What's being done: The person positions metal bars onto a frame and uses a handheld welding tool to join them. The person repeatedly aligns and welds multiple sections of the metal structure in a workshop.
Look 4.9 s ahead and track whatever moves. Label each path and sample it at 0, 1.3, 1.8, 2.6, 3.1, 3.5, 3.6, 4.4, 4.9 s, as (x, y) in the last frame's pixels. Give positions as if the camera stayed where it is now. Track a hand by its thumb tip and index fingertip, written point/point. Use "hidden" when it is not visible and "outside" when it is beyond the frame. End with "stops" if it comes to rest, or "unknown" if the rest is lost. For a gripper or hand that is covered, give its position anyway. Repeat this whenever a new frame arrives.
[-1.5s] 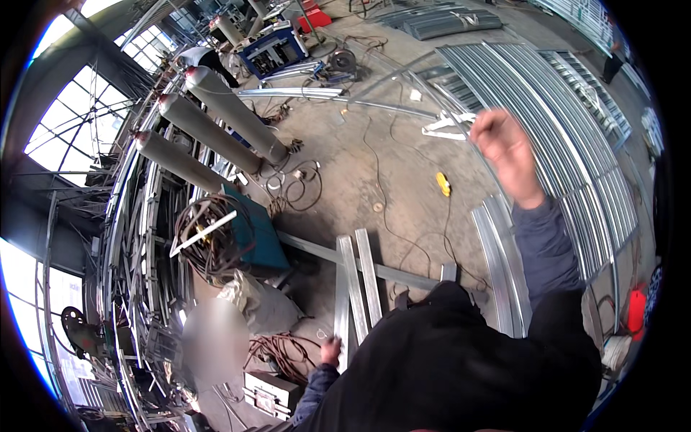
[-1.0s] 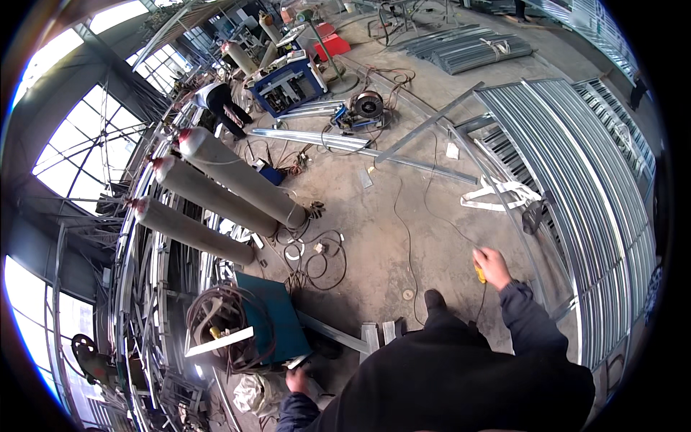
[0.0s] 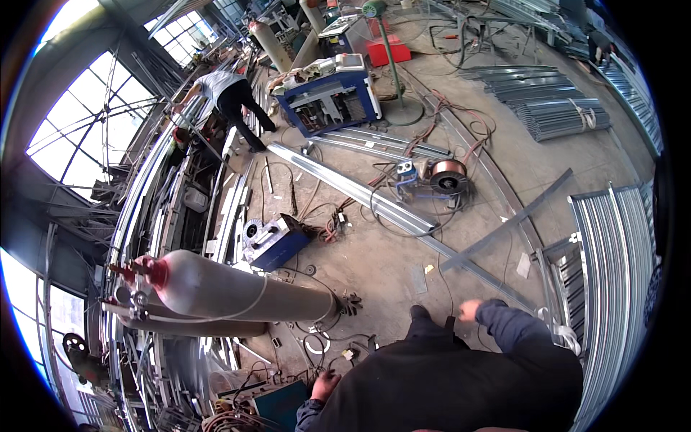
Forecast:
long galvanized metal bar: hidden (184, 71) (184, 71) (184, 71) (198, 82) (187, 85) (189, 90) (176, 116) (190, 167)
thin square metal tube: hidden hidden hidden (203, 89) (220, 98) (215, 93) (216, 98) (185, 120) (183, 137)
left hand: (340, 375)/(334, 369) (256, 174)/(260, 177) (246, 144)/(250, 148) (230, 158)/(233, 160) (246, 183)/(249, 185) (286, 201)/(290, 209) (298, 195)/(302, 200) (307, 176)/(312, 183) (345, 155)/(346, 160)
right hand: (456, 319)/(462, 313) (350, 175)/(347, 177) (299, 124)/(297, 126) (226, 100)/(228, 101) (217, 102)/(221, 94) (210, 95)/(208, 95) (211, 98)/(208, 98) (188, 125)/(187, 131) (192, 138)/(192, 140)

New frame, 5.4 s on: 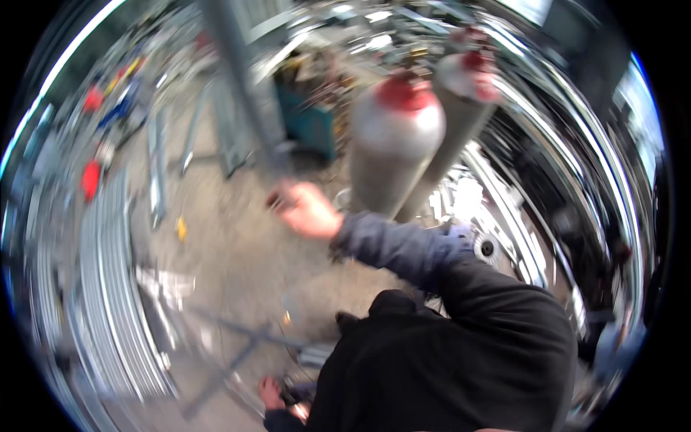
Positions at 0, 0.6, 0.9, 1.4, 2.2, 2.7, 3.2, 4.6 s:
long galvanized metal bar: (265, 146) (200, 160) (229, 158) (191, 179) (129, 111) (130, 108) (141, 99) (151, 59)
thin square metal tube: (265, 146) (206, 152) (192, 161) (175, 173) (157, 122) (158, 117) (157, 111) (161, 66)
left hand: (270, 377)/(267, 374) (195, 186)/(194, 172) (215, 144)/(217, 129) (175, 161)/(178, 152) (167, 177)/(172, 168) (125, 184)/(129, 182) (126, 194)/(128, 199) (130, 123)/(131, 126)
right hand: (278, 208)/(270, 202) (227, 195)/(228, 190) (213, 181)/(217, 174) (193, 190)/(198, 187) (192, 187)/(191, 186) (192, 179)/(192, 179) (181, 157)/(185, 158) (168, 85)/(171, 86)

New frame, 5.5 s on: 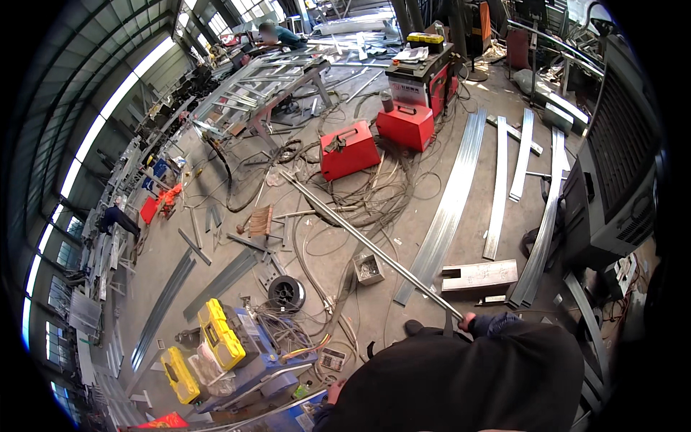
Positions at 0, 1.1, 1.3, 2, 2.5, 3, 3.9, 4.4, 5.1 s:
long galvanized metal bar: (369, 245) (213, 146) (197, 131) (183, 122) (191, 112) (208, 108) (217, 111) (218, 110) (208, 121)
thin square metal tube: (369, 247) (212, 145) (197, 135) (182, 126) (190, 116) (207, 107) (218, 111) stops
left hand: (347, 376)/(346, 375) (239, 151)/(245, 155) (200, 127)/(208, 129) (179, 110)/(186, 111) (189, 104)/(195, 104) (213, 109)/(217, 110) (185, 160)/(188, 163) (192, 167)/(194, 170) (194, 143)/(196, 144)
right hand: (457, 324)/(460, 323) (263, 175)/(266, 173) (232, 147)/(237, 148) (216, 134)/(220, 134) (218, 125)/(220, 128) (233, 126)/(238, 127) (225, 113)/(230, 114) (226, 112)/(231, 114) (214, 123)/(216, 125)

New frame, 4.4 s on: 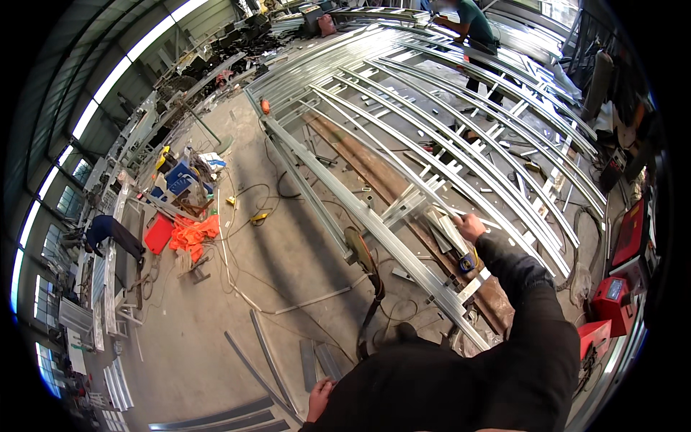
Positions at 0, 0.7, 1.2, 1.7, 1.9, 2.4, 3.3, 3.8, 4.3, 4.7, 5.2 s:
long galvanized metal bar: (405, 176) (368, 203) (357, 202) (364, 213) (366, 216) (380, 231) (410, 271) (411, 273) (407, 266) (406, 265) (401, 263)
thin square metal tube: (421, 188) (447, 213) stops
left hand: (329, 383)/(329, 377) (322, 292)/(325, 288) (309, 274)/(314, 271) (315, 290)/(320, 285) (315, 290)/(319, 286) (307, 288)/(312, 285) (310, 298)/(314, 297) (314, 289)/(319, 287) (307, 291)/(313, 287) stops
right hand: (454, 217)/(462, 224) (418, 254)/(422, 260) (410, 252)/(415, 262) (409, 247)/(415, 255) (408, 251)/(414, 254) (403, 253)/(406, 254) (394, 256)/(401, 239) (390, 253)/(399, 237) (401, 258)/(402, 257) (402, 259)/(402, 258) (395, 261)/(401, 259)

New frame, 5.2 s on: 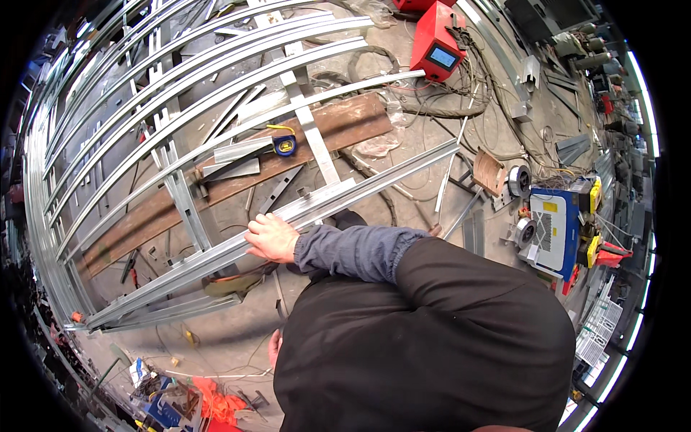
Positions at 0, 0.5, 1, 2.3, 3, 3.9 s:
long galvanized metal bar: (259, 238) (225, 252) (181, 279) (131, 291) (154, 281) (160, 285)
welding torch with yellow tape and sleeved hose: (227, 285) (227, 285) (227, 285) hidden hidden (267, 265)
left hand: (279, 339)/(275, 331) (291, 333)/(288, 324) (285, 373)/(283, 368) (110, 316)/(99, 309) (114, 315)/(105, 305) (112, 320)/(102, 309)
right hand: (255, 248)/(254, 239) (269, 245)/(252, 232) (224, 295)/(213, 291) (160, 290)/(146, 280) (169, 288)/(157, 275) (223, 265)/(231, 258)

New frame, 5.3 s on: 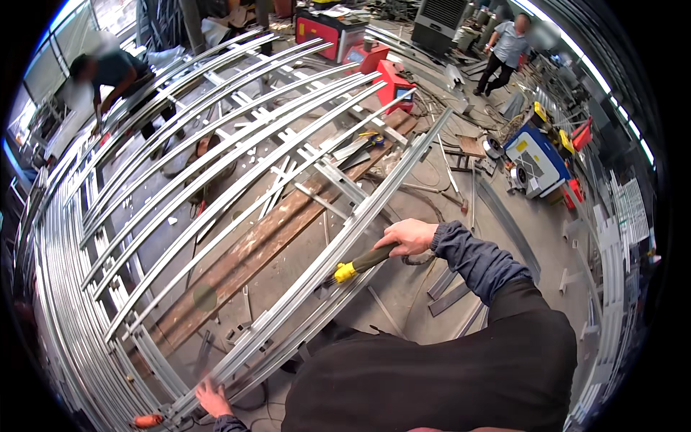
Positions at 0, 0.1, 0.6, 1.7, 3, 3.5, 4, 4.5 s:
long galvanized metal bar: (324, 270) (327, 265) (331, 249) (336, 251) stops
welding torch with yellow tape and sleeved hose: (358, 265) (362, 270) (402, 293) (228, 384) (225, 348) (221, 350) (220, 346) (225, 350)
left hand: (223, 391)/(207, 382) (222, 389)/(206, 381) (221, 386)/(206, 381) (254, 386)/(245, 364) (243, 350)/(243, 334) (243, 347)/(243, 331) (243, 344)/(242, 329) (249, 346)/(244, 331)
right hand: (392, 259)/(376, 251) (397, 261)/(381, 252) (463, 292)/(452, 278) (352, 254)/(350, 237) (278, 125)/(281, 110) (255, 105)/(261, 85) (241, 92)/(247, 72) (223, 100)/(227, 80)

